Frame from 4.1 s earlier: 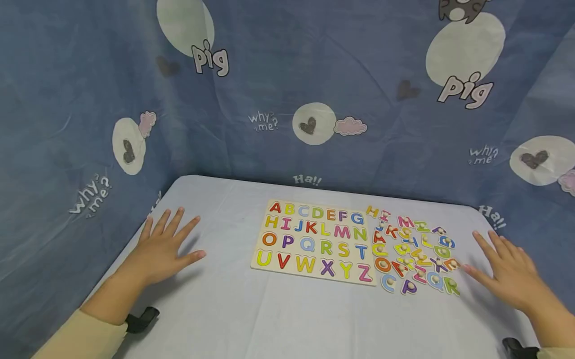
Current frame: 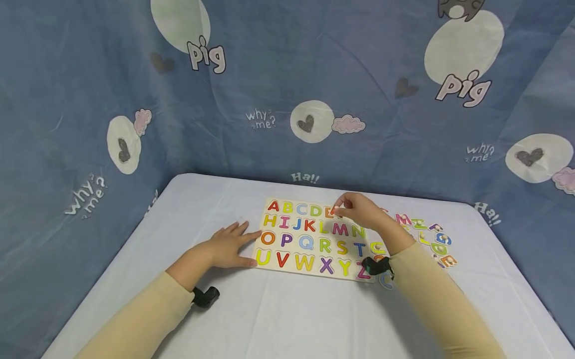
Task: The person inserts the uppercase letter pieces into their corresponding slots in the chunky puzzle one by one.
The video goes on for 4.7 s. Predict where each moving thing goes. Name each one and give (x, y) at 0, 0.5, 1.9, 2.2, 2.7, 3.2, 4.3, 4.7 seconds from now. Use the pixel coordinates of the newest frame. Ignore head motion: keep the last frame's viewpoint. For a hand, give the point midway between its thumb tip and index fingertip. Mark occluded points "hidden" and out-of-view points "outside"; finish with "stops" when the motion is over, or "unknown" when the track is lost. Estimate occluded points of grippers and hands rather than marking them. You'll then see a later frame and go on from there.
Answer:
red letter A piece: (333, 210) (293, 202) (273, 205) stops
yellow letter H piece: (371, 209) (371, 209) (371, 209) (371, 209) (371, 209) (371, 209) (370, 206) (362, 195)
right hand: (325, 211) (286, 202) (265, 204) (270, 202) (307, 197) (354, 194) (363, 206) (354, 196)

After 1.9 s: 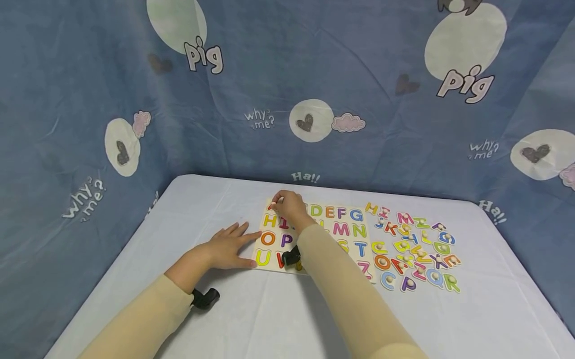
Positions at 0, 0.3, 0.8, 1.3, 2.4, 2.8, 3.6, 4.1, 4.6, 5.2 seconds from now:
yellow letter H piece: (371, 208) (371, 208) (371, 208) (371, 208) (371, 206) (362, 194) (288, 209) (270, 214) (269, 219) (270, 221)
right hand: (265, 204) (270, 202) (307, 197) (354, 193) (364, 205) (354, 196) (280, 211) (264, 215) (261, 220) (271, 213)

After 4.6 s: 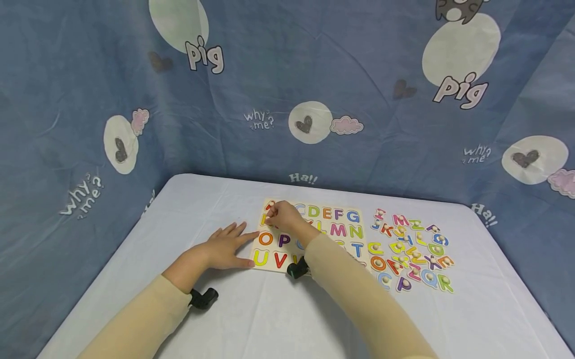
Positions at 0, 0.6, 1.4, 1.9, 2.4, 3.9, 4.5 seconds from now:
pink letter I piece: (379, 214) (379, 214) (379, 214) (379, 214) (379, 214) (371, 208) (325, 207)
right hand: (259, 220) (269, 213) (352, 199) (374, 203) (375, 209) (360, 207) (313, 206)

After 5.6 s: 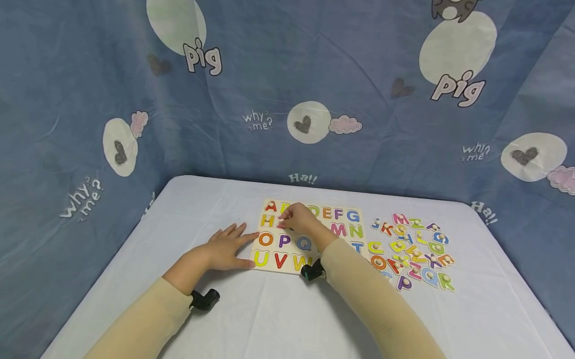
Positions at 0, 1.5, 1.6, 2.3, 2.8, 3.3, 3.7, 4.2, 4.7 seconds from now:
blue letter J piece: (376, 224) (376, 224) (376, 224) (376, 225) (375, 224) (354, 218) (326, 215) (299, 222) (295, 225)
right hand: (273, 223) (361, 214) (364, 215) (367, 222) (367, 222) (344, 217) (317, 215) (290, 221) (287, 225)

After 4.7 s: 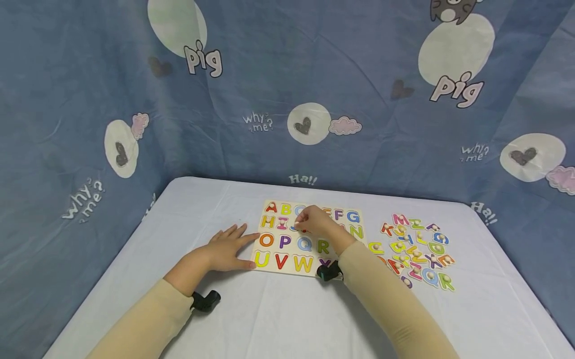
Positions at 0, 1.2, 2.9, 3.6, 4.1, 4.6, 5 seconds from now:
red letter K piece: (387, 229) (387, 229) (387, 229) (373, 221) (329, 216) (307, 225) (307, 226)
right hand: (288, 225) (294, 220) (376, 228) (360, 222) (318, 221) (296, 225) (295, 226)

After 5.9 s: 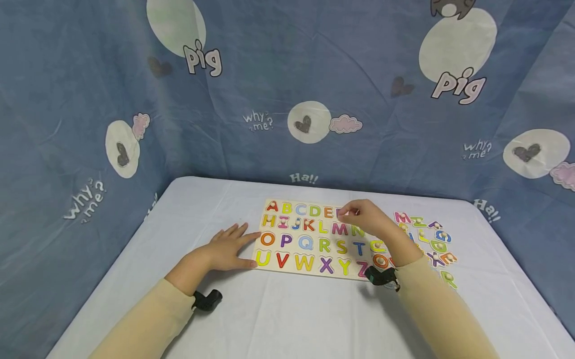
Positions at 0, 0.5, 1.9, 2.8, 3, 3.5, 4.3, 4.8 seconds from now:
yellow-green letter L piece: (423, 235) hidden (423, 235) (382, 223) (361, 223) (327, 225) (322, 226) (322, 227)
right hand: (330, 217) (377, 219) (411, 235) (369, 221) (349, 221) (318, 224) (310, 227) (319, 220)

